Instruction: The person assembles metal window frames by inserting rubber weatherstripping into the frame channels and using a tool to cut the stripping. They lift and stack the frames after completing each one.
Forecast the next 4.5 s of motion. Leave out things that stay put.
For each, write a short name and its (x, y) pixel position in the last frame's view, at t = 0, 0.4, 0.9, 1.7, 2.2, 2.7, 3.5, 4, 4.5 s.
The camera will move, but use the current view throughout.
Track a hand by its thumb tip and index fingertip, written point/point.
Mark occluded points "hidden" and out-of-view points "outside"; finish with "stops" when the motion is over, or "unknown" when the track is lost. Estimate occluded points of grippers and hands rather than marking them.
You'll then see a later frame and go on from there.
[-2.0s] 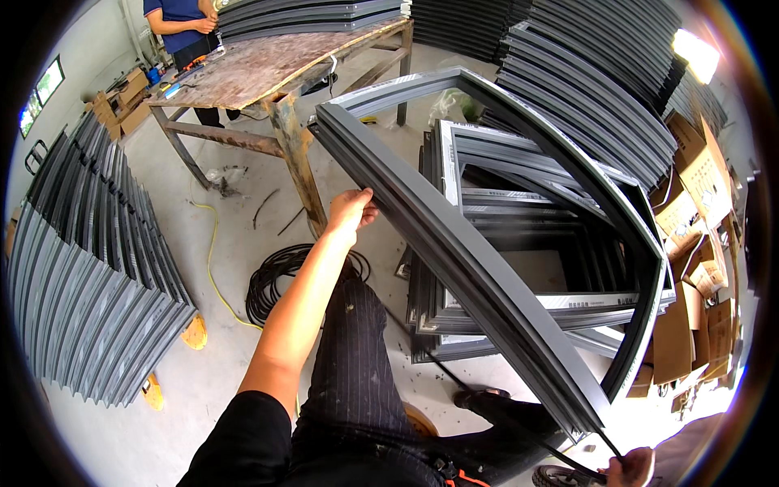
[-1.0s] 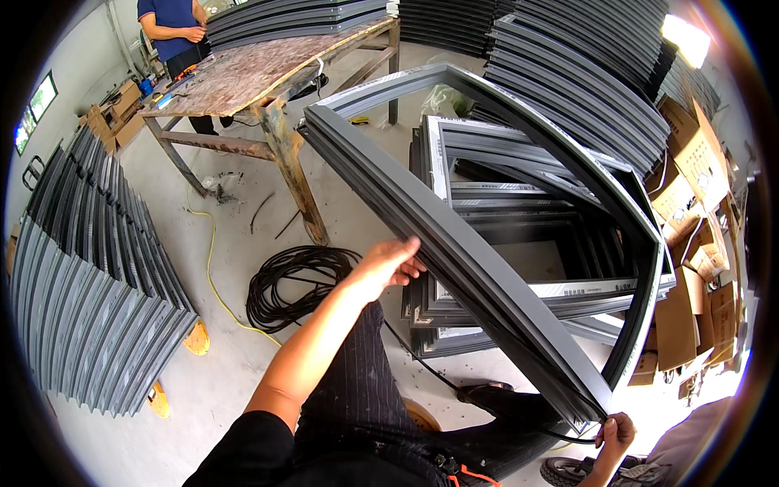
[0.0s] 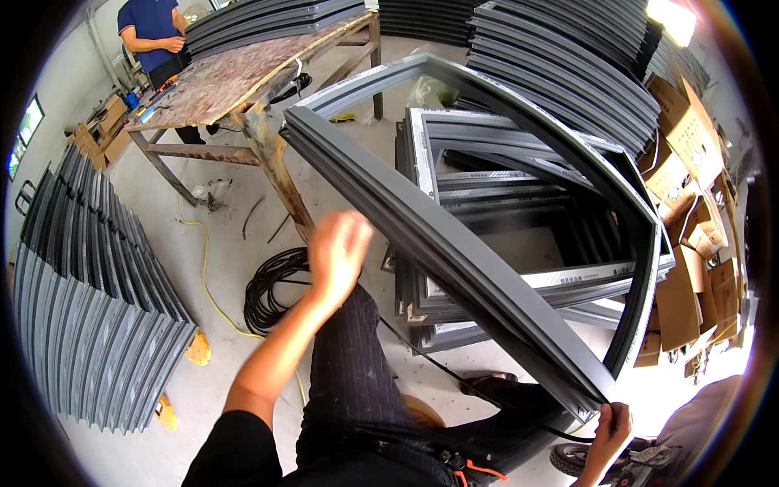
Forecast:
gray metal window frame: (493, 217) (494, 223) (504, 229) (514, 229) (519, 232) (520, 237) (515, 241) (517, 236) (536, 227)
black rubber weatherstrip: (584, 392) (580, 396) (565, 404) (562, 399) (558, 398) (559, 398) (556, 386) (542, 394) (456, 383)
left hand: (368, 229)/(357, 224) (450, 308)/(444, 290) (466, 318)/(464, 310) (484, 339)/(487, 333) (500, 355)/(507, 350) (510, 367)/(517, 363) (408, 273)/(412, 262) (481, 292)/(458, 247) (427, 240)/(425, 228)
right hand: (610, 404)/(607, 414) (603, 412)/(599, 420) (585, 420)/(587, 426) (577, 425)/(578, 428) (571, 424)/(572, 426) (568, 424)/(572, 425) (593, 416)/(603, 399) (572, 411)/(589, 374) (479, 400)/(478, 383)

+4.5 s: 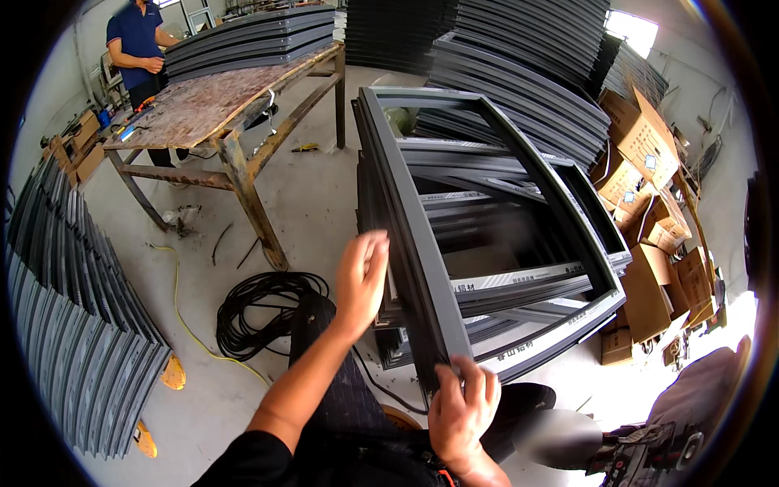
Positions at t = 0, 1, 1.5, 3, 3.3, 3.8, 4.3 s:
gray metal window frame: (481, 231) (475, 238) (474, 244) (481, 250) (486, 254) (507, 236) (489, 234)
black rubber weatherstrip: (424, 371) (420, 410) (421, 405) (425, 407) (378, 418) (401, 378) (389, 382)
left hand: (387, 250)/(385, 240) (401, 312)/(403, 304) (405, 330)/(411, 327) (422, 388)/(430, 396) (378, 397)/(389, 410) (396, 349)/(409, 358) (384, 388)/(387, 397)
right hand: (447, 386)/(444, 369) (429, 448)/(429, 436) (432, 445)/(434, 433) (545, 326)/(554, 316) (502, 352)/(516, 371) (522, 322)/(527, 339) (441, 468)/(449, 453)

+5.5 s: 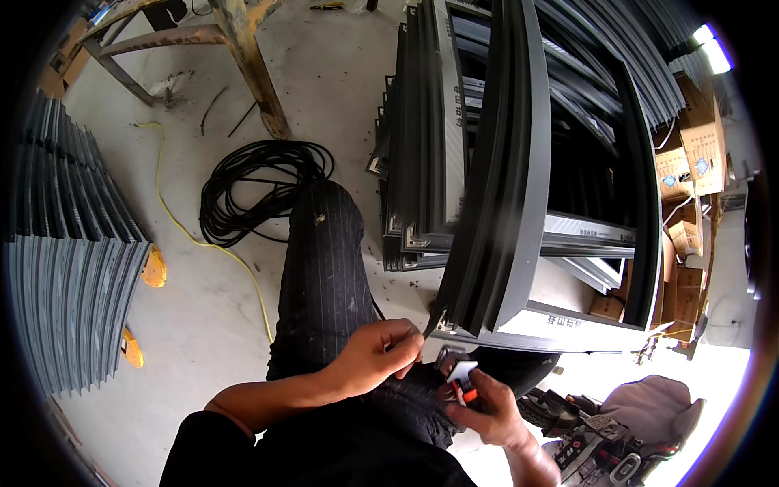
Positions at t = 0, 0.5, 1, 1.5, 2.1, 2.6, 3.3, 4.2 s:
gray metal window frame: (572, 164) (572, 164) (572, 164) (572, 164) (570, 179) (574, 178) (580, 183) (582, 186)
black rubber weatherstrip: (426, 334) (430, 334) (428, 334) (423, 328) (420, 333) (416, 346) (415, 355) (454, 336)
orange-handled cutter: (460, 381) (458, 372) (460, 370) (481, 380) (442, 430) stops
left hand: (422, 341)/(416, 360) (422, 347)/(409, 346) (421, 346)/(405, 346) (412, 335)/(403, 341) (429, 312)/(439, 313) (435, 306)/(427, 314) (433, 315)/(427, 321) (434, 326)/(435, 335)
right hand: (448, 414)/(450, 389) (449, 398)/(451, 358) (457, 389)/(456, 350) (468, 399)/(477, 370) (431, 402)/(447, 377) (406, 373)/(415, 363) (416, 386)/(392, 381) (475, 351)/(478, 339)

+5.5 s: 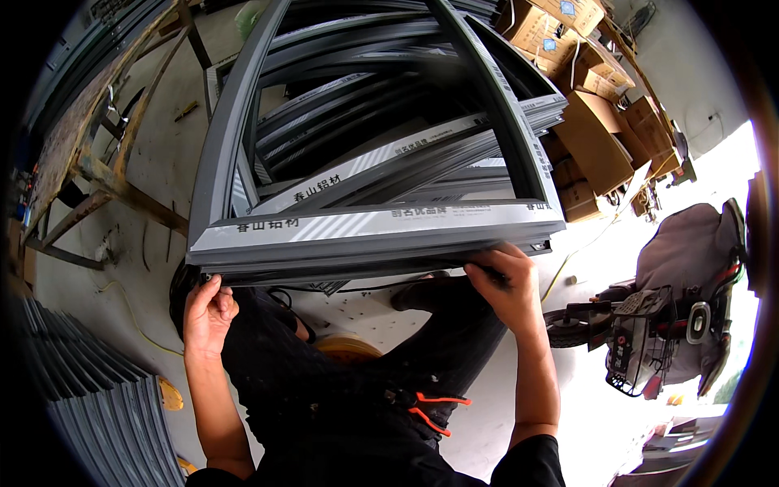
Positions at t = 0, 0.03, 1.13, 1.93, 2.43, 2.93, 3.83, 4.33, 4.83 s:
gray metal window frame: (380, 122) (383, 122) (376, 116) (338, 133) stops
black rubber weatherstrip: (353, 275) (354, 275) (346, 273) (338, 286) (323, 283) (318, 283) (316, 286) stops
orange-handled cutter: (426, 408) (426, 408) (426, 408) (426, 408) (426, 408) (418, 400) (375, 357) (369, 352) (392, 344)
left hand: (214, 278)/(220, 288) (213, 277)/(219, 287) (213, 272)/(223, 286) (374, 372)/(375, 351) (349, 351)/(343, 343) (336, 339)/(332, 334) (338, 349)/(326, 345) (334, 355)/(322, 346) (332, 341)/(329, 335)
right hand: (473, 270)/(474, 261) (472, 269)/(473, 260) (463, 267)/(468, 260) (404, 365)/(397, 352) (381, 349)/(376, 323) (404, 404)/(408, 386) (352, 380)/(349, 352) (364, 365)/(359, 333) (392, 357)/(378, 312)

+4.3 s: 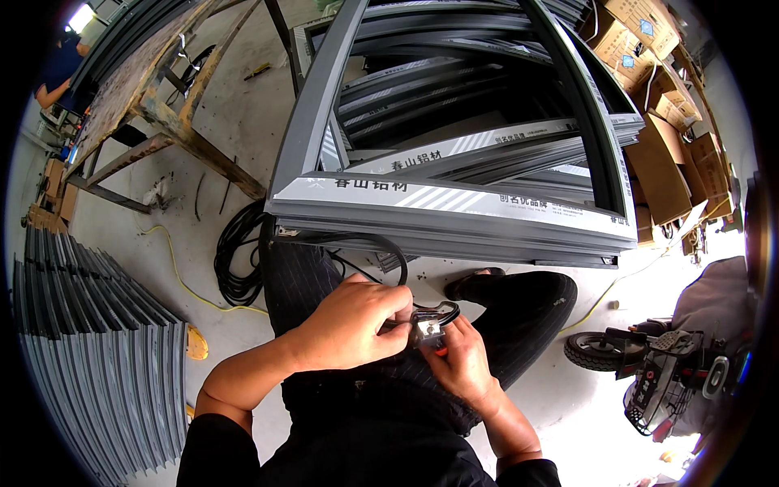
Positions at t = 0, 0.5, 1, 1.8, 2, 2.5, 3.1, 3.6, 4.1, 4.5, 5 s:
gray metal window frame: (453, 112) (453, 112) (453, 112) (453, 112) (453, 112) (436, 109) (432, 113) (436, 117) (439, 116) (439, 116) (450, 109)
black rubber weatherstrip: (399, 258) (399, 258) (387, 267) (405, 261) (402, 259) (405, 256) (410, 256) (424, 257) (429, 255) (424, 252) (440, 255)
orange-handled cutter: (432, 336) (456, 331) (445, 346) (462, 402) stops
left hand: (404, 333)/(395, 322) (409, 318)/(406, 312) (417, 356)/(432, 340) (536, 314)/(543, 295) (512, 325)/(518, 303) (318, 236)/(328, 247) (344, 243)/(364, 261) (397, 250)/(411, 263) (435, 256)/(442, 255) (344, 242)/(360, 266) (431, 258)/(447, 269)
right hand: (424, 348)/(428, 315) (453, 344)/(453, 296) (456, 336)/(450, 294) (460, 375)/(473, 354) (474, 317)/(484, 299) (507, 263)/(496, 266) (502, 255)/(495, 260) (499, 254)/(495, 259) (495, 258)/(493, 260) (495, 256)/(492, 260) (522, 256)/(524, 262)

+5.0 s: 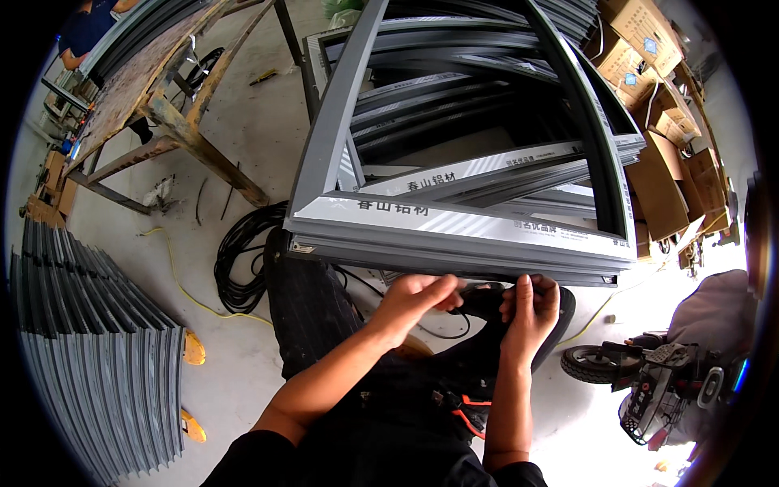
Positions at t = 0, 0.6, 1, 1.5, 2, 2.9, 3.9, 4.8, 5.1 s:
gray metal window frame: (465, 131) (474, 132) (480, 134) (500, 139) (508, 140) (503, 135) (485, 130) (471, 124) (472, 125)
black rubber weatherstrip: (450, 274) (463, 276) (469, 277) (480, 272) (482, 271) (478, 272) (459, 275) stops
left hand: (444, 277)/(456, 287) (497, 279)/(500, 286) (504, 301)/(504, 304) (520, 295)/(530, 280) (514, 288)/(523, 278) (512, 298)/(527, 282) (397, 285)/(420, 269) (405, 282)/(420, 269) (403, 278)/(418, 270)
right hand: (528, 276)/(529, 281) (535, 279)/(535, 278) (568, 290)/(561, 291) (544, 277)/(536, 290) (546, 274)/(532, 288) (536, 276)/(528, 287) (502, 279)/(499, 282) (450, 276)/(442, 281) (512, 280)/(506, 284)

